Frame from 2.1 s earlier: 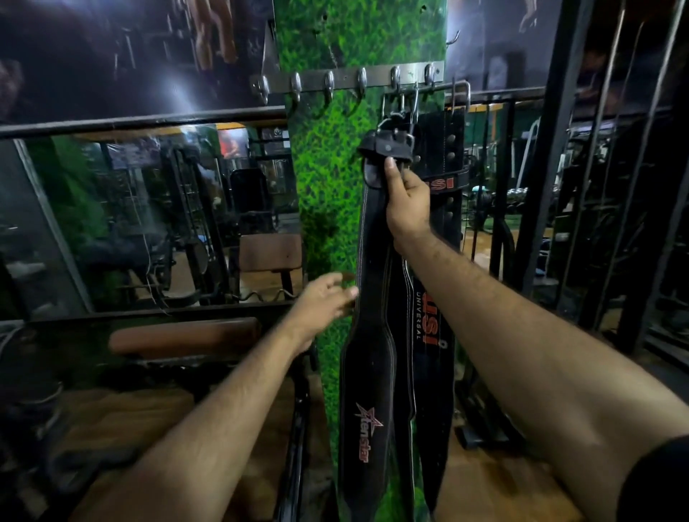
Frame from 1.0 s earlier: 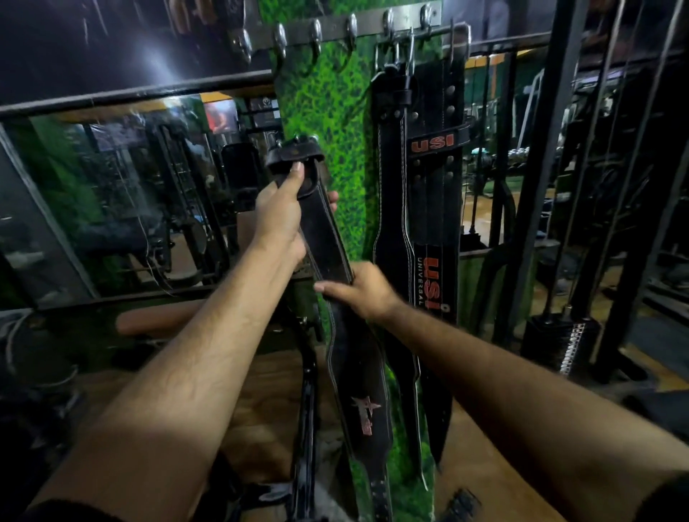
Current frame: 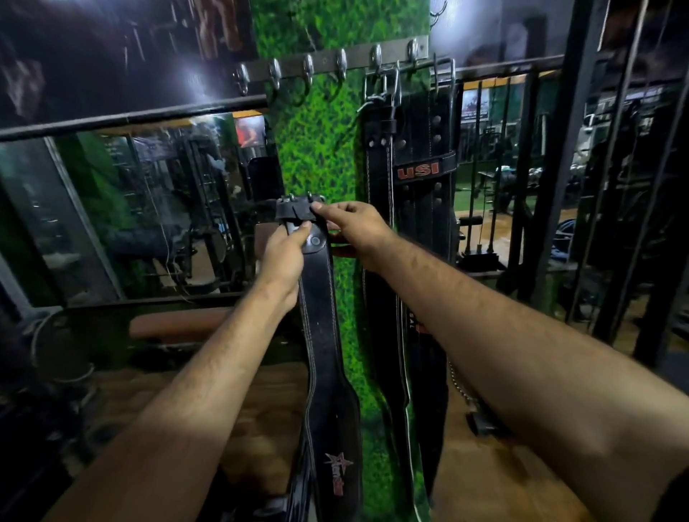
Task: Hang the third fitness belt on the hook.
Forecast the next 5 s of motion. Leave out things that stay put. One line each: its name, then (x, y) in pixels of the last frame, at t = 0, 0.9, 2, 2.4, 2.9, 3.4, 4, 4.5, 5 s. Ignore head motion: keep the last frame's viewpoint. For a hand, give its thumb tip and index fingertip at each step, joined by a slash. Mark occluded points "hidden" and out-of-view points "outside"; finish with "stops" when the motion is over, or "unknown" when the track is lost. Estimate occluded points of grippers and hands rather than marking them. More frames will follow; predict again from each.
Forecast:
black Tenstar belt with star logo: (326, 387) (333, 331) (349, 288) (366, 283) (377, 287) (373, 294) (376, 308) (373, 315) (376, 359)
left hand: (310, 226)/(320, 220) (295, 173)/(296, 174) (319, 91)/(329, 119) (329, 77)/(328, 106) (319, 103)/(333, 123) (342, 173)/(345, 166) (353, 265)/(354, 277) (361, 335)/(362, 340) (368, 423)/(356, 441)
right hand: (311, 209)/(323, 216) (304, 170)/(321, 176) (340, 110)/(342, 132) (345, 82)/(348, 107) (342, 124)/(349, 155) (346, 172)/(346, 168) (353, 265)/(362, 276) (363, 342)/(365, 341) (368, 439)/(366, 446)

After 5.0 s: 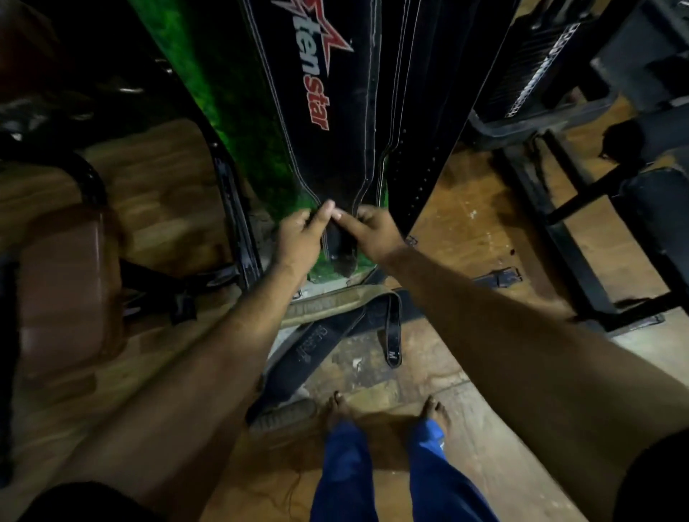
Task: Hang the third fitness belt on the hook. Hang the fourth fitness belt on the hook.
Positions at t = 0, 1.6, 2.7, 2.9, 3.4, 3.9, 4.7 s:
black Tenstar belt with star logo: (318, 75) outside stops
black Iron Blast belt: (334, 305) (327, 309) (335, 335) (339, 333) (376, 413) outside hidden
left hand: (333, 197)/(319, 226) (343, 307)/(345, 310) (315, 317)/(320, 326) (306, 300)/(305, 309) (299, 318)/(306, 318) (264, 352)/(279, 345) (176, 415)/(162, 293)
right hand: (335, 218)/(337, 229) (355, 303)/(351, 295) (345, 332)/(340, 330) (334, 313)/(338, 318) (362, 330)/(354, 329) (362, 408)/(343, 378) (86, 198)/(59, 227)

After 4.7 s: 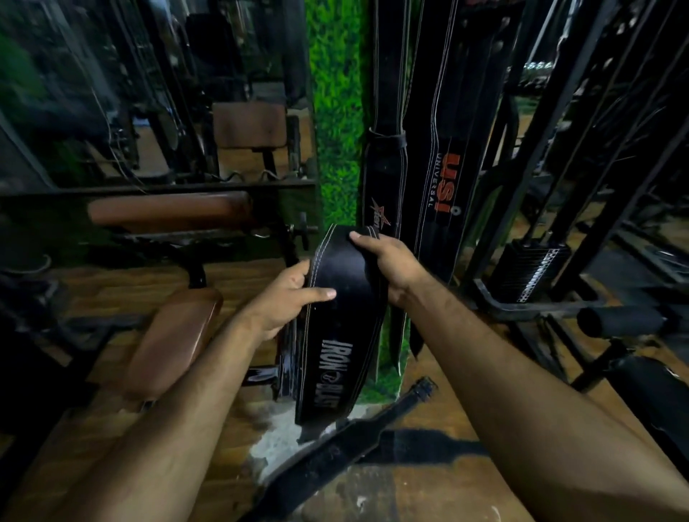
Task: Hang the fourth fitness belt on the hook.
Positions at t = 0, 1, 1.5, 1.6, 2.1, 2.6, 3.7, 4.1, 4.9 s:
black Iron Blast belt: (340, 323) (383, 333) (381, 314) (383, 305) (391, 270) (382, 250) (376, 270) (366, 248) (394, 249)
left hand: (337, 290)/(341, 265) (372, 249)/(383, 242) (377, 170)/(365, 204) (376, 151)/(365, 181) (397, 201)/(401, 201) (403, 127)/(382, 156) (356, 74)/(353, 82) (346, 21)/(325, 43) (368, 48)/(368, 56)
right hand: (349, 238)/(342, 242) (369, 205)/(363, 218) (377, 167)/(371, 172) (379, 144)/(373, 148) (404, 62)/(405, 64) (392, 53)/(388, 58) (354, 203)/(353, 209) (337, 154)/(338, 162) (395, 40)/(377, 66)

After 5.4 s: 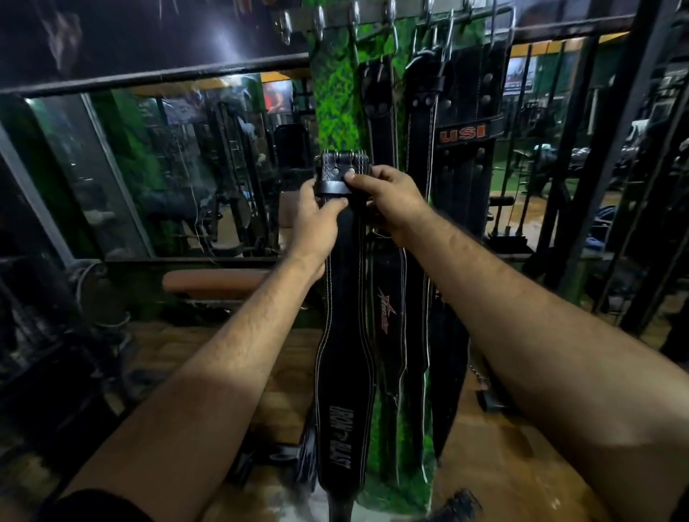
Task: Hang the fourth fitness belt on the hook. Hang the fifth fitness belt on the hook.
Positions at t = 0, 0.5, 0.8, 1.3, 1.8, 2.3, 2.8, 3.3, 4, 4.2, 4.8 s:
black Iron Blast belt: (346, 361) (351, 330) (374, 287) (373, 252) (355, 258) (355, 279) (357, 289) (360, 345) (357, 288) stops
left hand: (345, 202)/(339, 184) (313, 142)/(326, 153) (323, 84)/(321, 83) (336, 39)/(341, 61) (348, 111)/(351, 117) (359, 230)/(355, 240) (358, 341)/(360, 338) (363, 400)/(364, 401) outside outside outside
right hand: (348, 177)/(358, 182) (340, 149)/(343, 143) (343, 87)/(348, 100) (357, 46)/(366, 57) (350, 127)/(356, 135) (359, 245)/(360, 247) (357, 349)/(363, 345) (360, 414)/(368, 413) outside outside outside

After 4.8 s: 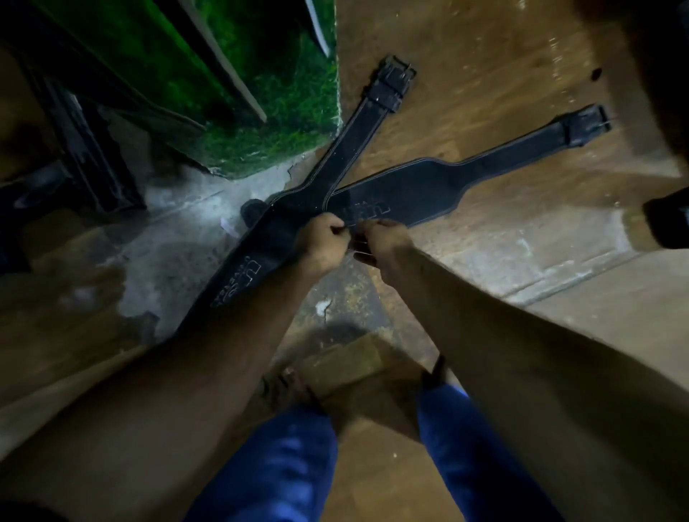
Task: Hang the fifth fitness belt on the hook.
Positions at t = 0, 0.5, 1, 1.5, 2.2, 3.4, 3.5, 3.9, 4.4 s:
black belt with outlined USI logo and double loops: (264, 250) (298, 232) (274, 286) hidden hidden hidden hidden hidden hidden
left hand: (346, 235)/(345, 230) (313, 211)/(283, 205) (327, 211)/(293, 201) unknown
right hand: (361, 225)/(358, 230) (311, 219)/(318, 213) (353, 192)/(338, 222) unknown

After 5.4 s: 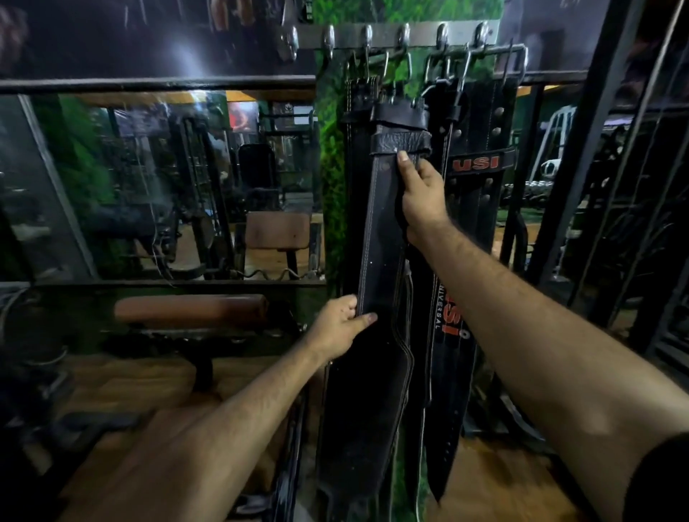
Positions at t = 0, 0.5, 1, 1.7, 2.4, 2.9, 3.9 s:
black belt with outlined USI logo and double loops: (371, 355) (378, 358) (376, 369) (375, 369) (364, 414) (387, 431) (310, 307)
left hand: (371, 321)/(375, 315) (375, 181)/(381, 187) (370, 186)/(371, 196) (357, 168)/(354, 182) (372, 225)/(372, 216) (346, 204)/(359, 217) (292, 101)/(303, 107)
right hand: (400, 160)/(394, 170) (370, 190)/(372, 215) (358, 360)/(367, 355) (356, 356)/(365, 353) (381, 199)/(373, 208) (370, 239)/(374, 218) (308, 123)/(321, 115)

